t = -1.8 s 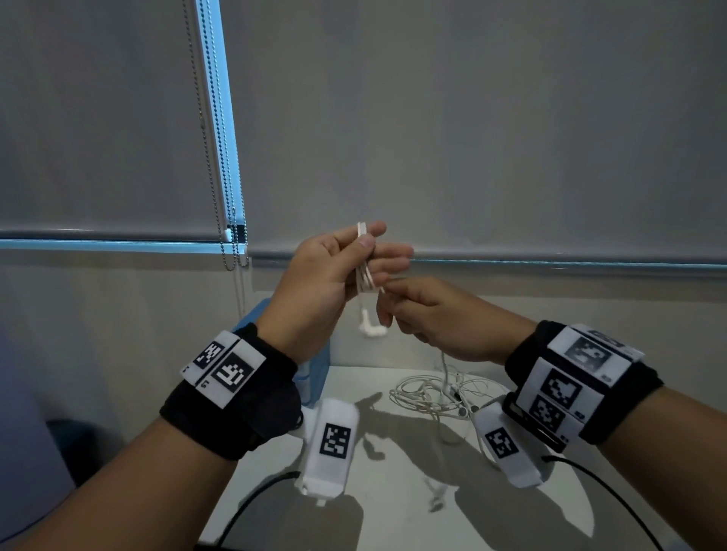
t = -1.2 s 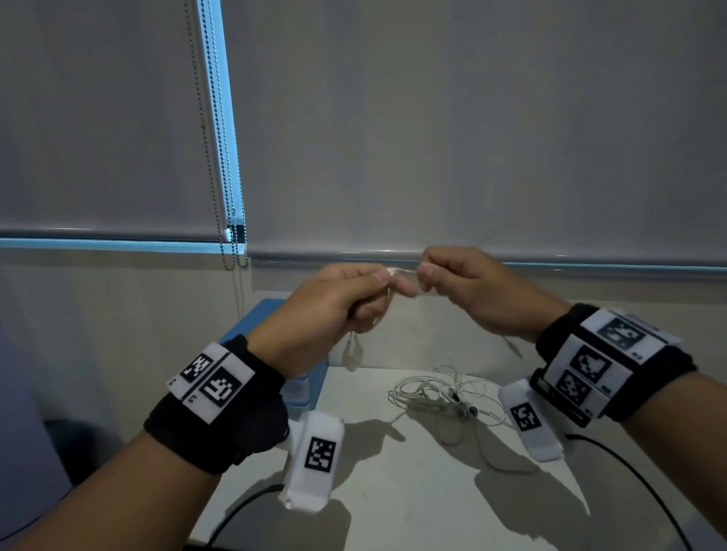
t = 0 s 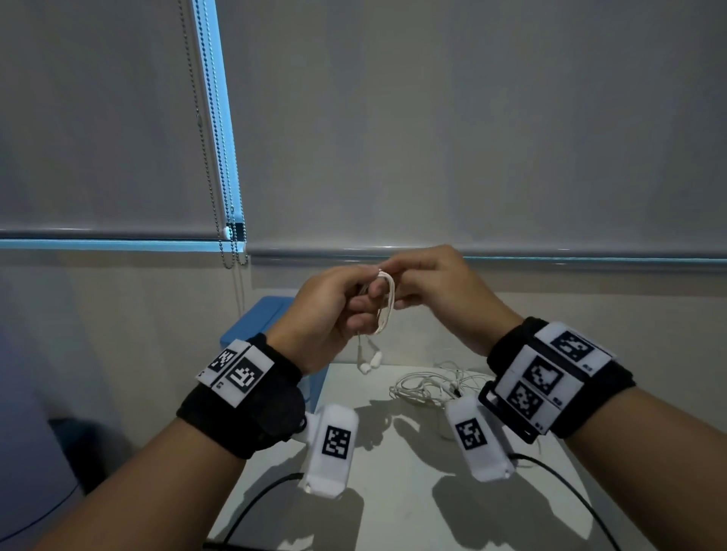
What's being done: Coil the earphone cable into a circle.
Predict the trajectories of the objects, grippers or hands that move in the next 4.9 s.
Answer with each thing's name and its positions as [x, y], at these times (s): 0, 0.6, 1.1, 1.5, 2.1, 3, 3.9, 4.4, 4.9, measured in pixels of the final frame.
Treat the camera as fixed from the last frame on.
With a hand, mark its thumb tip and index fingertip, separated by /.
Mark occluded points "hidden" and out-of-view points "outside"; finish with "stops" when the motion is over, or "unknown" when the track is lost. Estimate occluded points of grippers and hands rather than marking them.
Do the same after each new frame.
white wired earphones: [383, 302] [379, 303] [373, 309] [382, 307] [390, 354] [370, 377] [371, 381] stops
white wired earphones: [423, 387] [423, 387] [423, 387] [423, 387] [423, 387] hidden [417, 389] [443, 293] [460, 212]
left hand: [378, 270]/[374, 296] [364, 297]/[373, 289] [364, 293]/[373, 286] [371, 291]/[383, 285] [385, 335]/[395, 332] [355, 369]/[362, 349] [407, 382]/[412, 371] [416, 316]/[420, 337] [403, 314]/[403, 338]
right hand: [393, 284]/[369, 283] [393, 300]/[384, 296] [383, 322]/[382, 315] [385, 322]/[382, 317] [415, 368]/[406, 359] [385, 378]/[387, 377] [428, 409]/[427, 402] [452, 291]/[455, 302] [515, 141]/[507, 154]

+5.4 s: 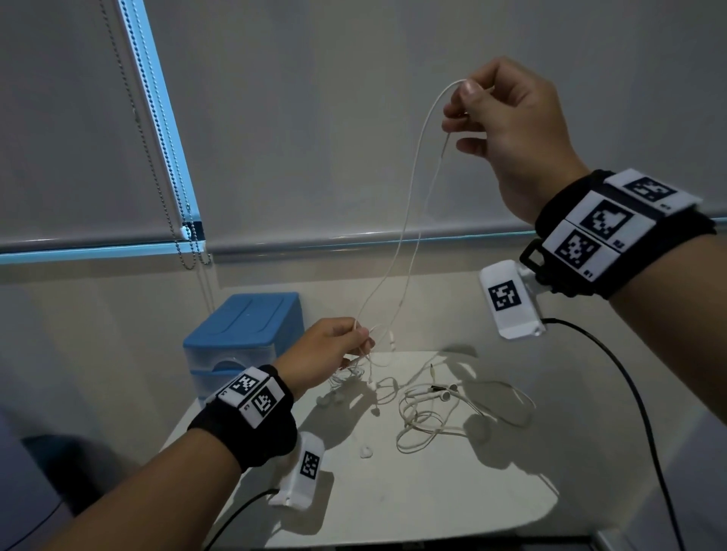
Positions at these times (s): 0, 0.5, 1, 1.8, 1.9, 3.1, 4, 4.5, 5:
white wired earphones: [407, 216] [432, 251] [413, 254] [381, 247] [368, 243] [358, 251] [319, 311] [359, 265] [334, 288]
left hand: [365, 328]/[367, 352] [359, 318]/[362, 349] [338, 253]/[355, 278] [369, 241]/[372, 265] [364, 238]/[364, 261] [335, 263]/[335, 289] [311, 265]/[327, 260] [348, 268]/[377, 291] [336, 265]/[349, 247]
right hand: [466, 85]/[461, 98] [448, 154]/[441, 172] [467, 157]/[453, 171] [386, 248]/[365, 259] [363, 256]/[358, 262] [390, 230]/[393, 252] [353, 326]/[366, 349] [379, 237]/[394, 258] [359, 303]/[371, 326]

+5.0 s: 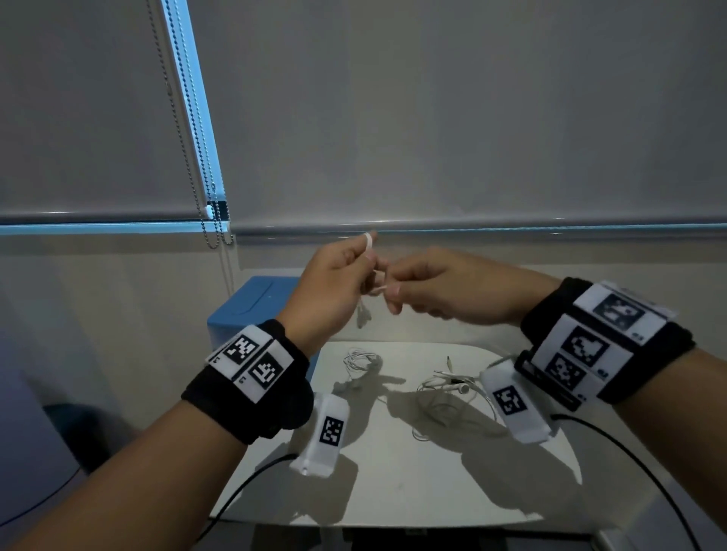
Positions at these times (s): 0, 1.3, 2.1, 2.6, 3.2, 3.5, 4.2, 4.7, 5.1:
white wired earphones: [371, 273] [365, 260] [360, 254] [386, 254] [348, 260] [352, 272] [376, 276] [377, 281] [377, 288]
left hand: [368, 250]/[380, 233] [363, 228]/[379, 219] [360, 218]/[386, 212] [385, 246]/[393, 289] [348, 222]/[375, 224] [356, 246]/[370, 238] [379, 243]/[390, 277] [372, 259]/[392, 279] [371, 271]/[375, 276]
right hand: [392, 290]/[404, 314] [392, 285]/[400, 309] [409, 275]/[415, 299] [397, 258]/[407, 281] [398, 287]/[399, 309] [374, 319]/[381, 335] [390, 243]/[400, 260] [379, 281]/[369, 254] [385, 283]/[376, 271]

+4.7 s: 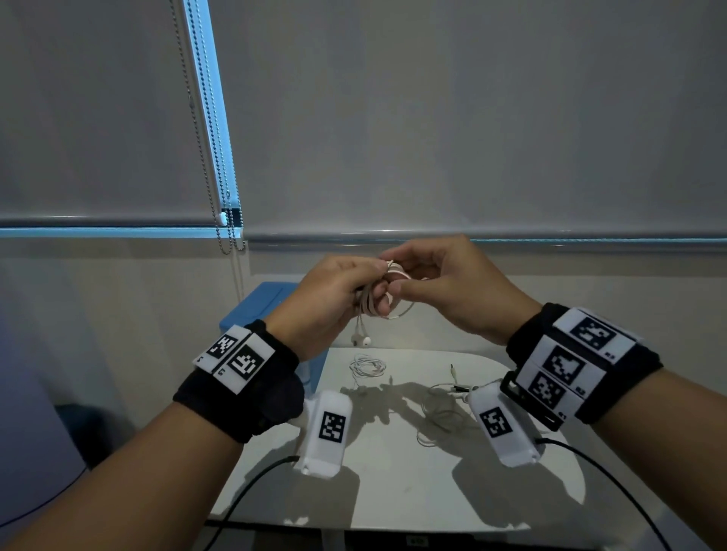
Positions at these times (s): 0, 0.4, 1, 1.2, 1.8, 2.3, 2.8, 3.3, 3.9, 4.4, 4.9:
white wired earphones: [387, 289] [386, 295] [392, 277] [396, 273] [397, 286] [394, 290] [398, 302] [414, 317] [418, 350] [420, 373] [418, 372]
cream flat-cable earphones with black clip: [449, 408] [449, 408] [449, 408] [449, 408] [449, 408] [449, 408] [449, 408] [449, 408] [449, 408] [449, 408] [473, 384]
left hand: [383, 267]/[401, 286] [381, 278]/[385, 284] [385, 266]/[391, 253] [385, 263]/[392, 250] [390, 269]/[398, 262] [395, 276]/[401, 258] [392, 280]/[405, 268] [415, 316]/[426, 289] [404, 349]/[410, 348] [405, 369]/[414, 371] [443, 414]/[417, 403]
right hand: [389, 288]/[380, 263] [395, 290]/[386, 279] [404, 267]/[407, 248] [411, 262]/[420, 241] [403, 305]/[406, 263] [403, 314]/[409, 285] [426, 338]/[417, 308] [426, 319]/[422, 317] [432, 351]/[428, 346] [441, 363]/[428, 366] [459, 403]/[457, 393]

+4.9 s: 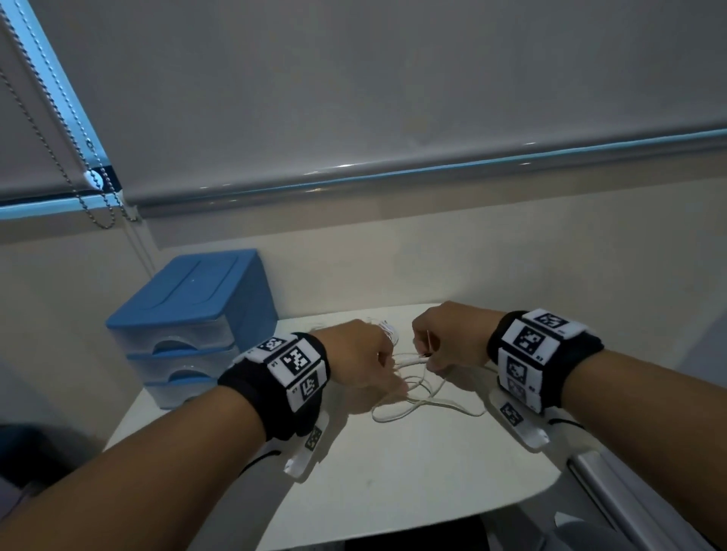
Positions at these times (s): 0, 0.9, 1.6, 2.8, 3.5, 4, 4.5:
cream flat-cable earphones with black clip: [418, 389] [406, 254] [341, 104] [345, 230] [380, 196] [332, 216] [330, 217]
left hand: [408, 384]/[377, 375] [352, 273]/[359, 286] [360, 322]/[369, 340] [309, 137]/[359, 191] [322, 206]/[331, 252] [323, 208]/[327, 252] [292, 198]/[305, 241]
right hand: [427, 365]/[424, 354] [427, 274]/[436, 290] [399, 62]/[369, 69] [350, 150]/[302, 136] [438, 206]/[439, 216] [335, 233]/[331, 257] [355, 244]/[377, 279]

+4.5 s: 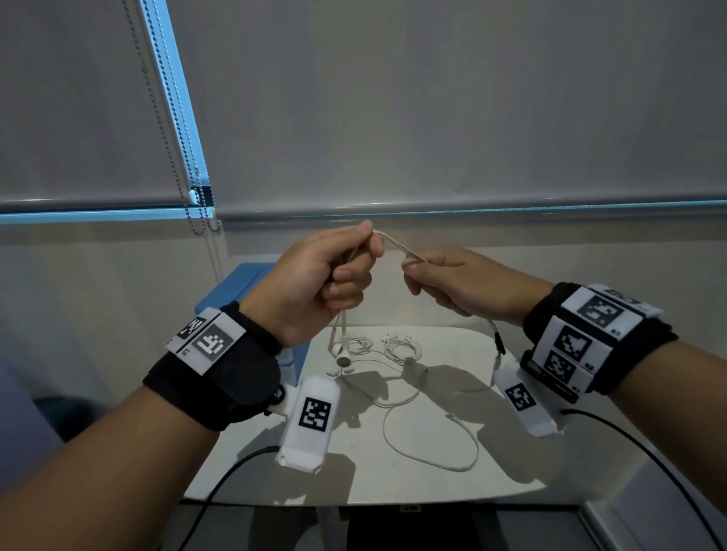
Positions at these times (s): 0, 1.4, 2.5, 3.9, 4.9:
cream flat-cable earphones with black clip: [392, 241] [376, 253] [343, 264] [370, 220] [342, 222]
left hand: [368, 225]/[377, 256] [367, 246]/[392, 269] [353, 209]/[383, 212] [371, 214]/[387, 244] [355, 174]/[376, 184]
right hand: [404, 263]/[419, 291] [389, 241]/[415, 266] [389, 270]/[404, 299] [383, 232]/[402, 264] [360, 219]/[364, 250]

